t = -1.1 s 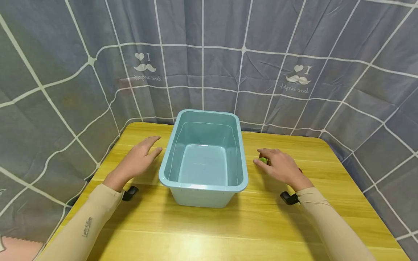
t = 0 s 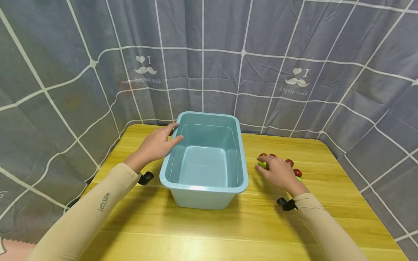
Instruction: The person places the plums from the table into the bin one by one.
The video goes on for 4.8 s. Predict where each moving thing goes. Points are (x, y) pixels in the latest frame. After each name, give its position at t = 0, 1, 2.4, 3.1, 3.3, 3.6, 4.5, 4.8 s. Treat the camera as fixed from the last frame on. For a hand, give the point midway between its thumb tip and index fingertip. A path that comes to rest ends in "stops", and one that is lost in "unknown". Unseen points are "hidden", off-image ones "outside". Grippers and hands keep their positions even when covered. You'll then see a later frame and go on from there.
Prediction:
green plum: (263, 165) (263, 164) (261, 164) (261, 159) (260, 154) (259, 148) (257, 130) (254, 124)
right hand: (254, 164) (259, 160) (258, 164) (258, 159) (258, 154) (257, 147) (255, 129) (252, 123)

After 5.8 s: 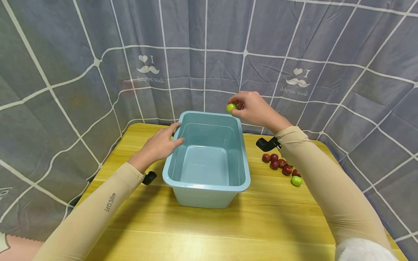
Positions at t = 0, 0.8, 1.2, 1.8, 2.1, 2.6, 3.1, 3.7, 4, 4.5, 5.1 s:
green plum: (231, 108) (209, 116) (206, 124) (201, 134) (201, 134) (210, 158) stops
right hand: (228, 108) (204, 116) (201, 125) (196, 136) (196, 136) (201, 134) (210, 135) (225, 130) (235, 131) (250, 136) (258, 145)

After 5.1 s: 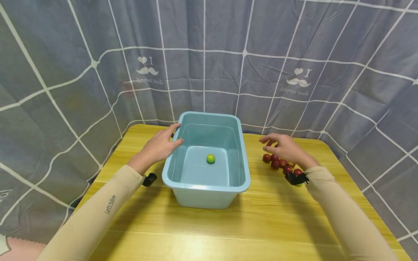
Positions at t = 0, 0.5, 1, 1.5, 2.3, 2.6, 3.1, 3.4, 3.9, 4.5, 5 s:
red plum: (266, 158) (266, 158) (266, 158) (266, 158) (266, 160) (266, 160) (267, 160) (267, 159) (267, 159) (268, 152) (266, 146)
right hand: (260, 145) (263, 151) (263, 153) (262, 155) (263, 156) (263, 157) (265, 157) (265, 159) (265, 158) (266, 152) (265, 145)

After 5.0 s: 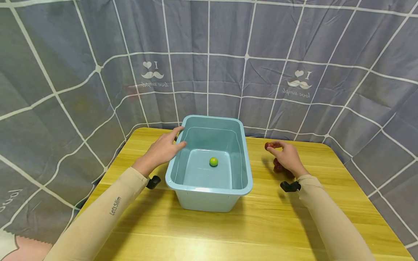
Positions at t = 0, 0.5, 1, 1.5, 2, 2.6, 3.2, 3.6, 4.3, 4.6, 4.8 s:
red plum: (268, 146) (265, 134) (256, 121) (247, 115) (236, 113) (224, 116) (212, 124) (227, 151) stops
right hand: (267, 146) (264, 133) (256, 121) (246, 116) (235, 113) (223, 116) (210, 124) (207, 125) (220, 129) (231, 129) (242, 130)

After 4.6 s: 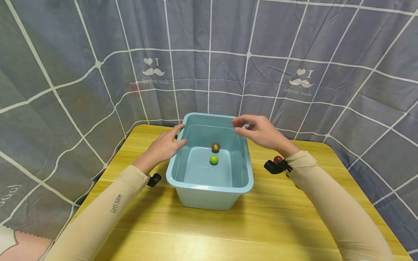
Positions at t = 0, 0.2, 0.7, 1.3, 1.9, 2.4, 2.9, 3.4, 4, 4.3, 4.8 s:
green plum: (301, 183) (301, 183) (301, 183) (301, 183) (301, 183) (301, 183) (301, 183) (302, 182) (299, 181) (296, 179) (292, 176)
right hand: (231, 127) (242, 128) (263, 139) (287, 151) (301, 164) (307, 173) (304, 177) (303, 177) (298, 175) (294, 174) (290, 174)

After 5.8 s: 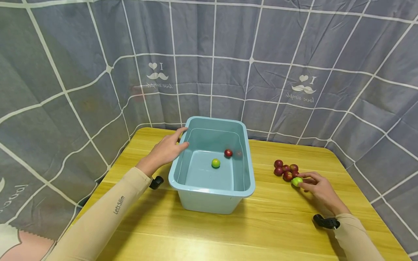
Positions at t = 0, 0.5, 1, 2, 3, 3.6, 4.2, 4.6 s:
green plum: (297, 181) (299, 180) (299, 171) (286, 143) (255, 123) (237, 121) (222, 129) (215, 133)
right hand: (296, 180) (299, 178) (300, 168) (286, 141) (255, 122) (235, 119) (218, 127) (211, 131)

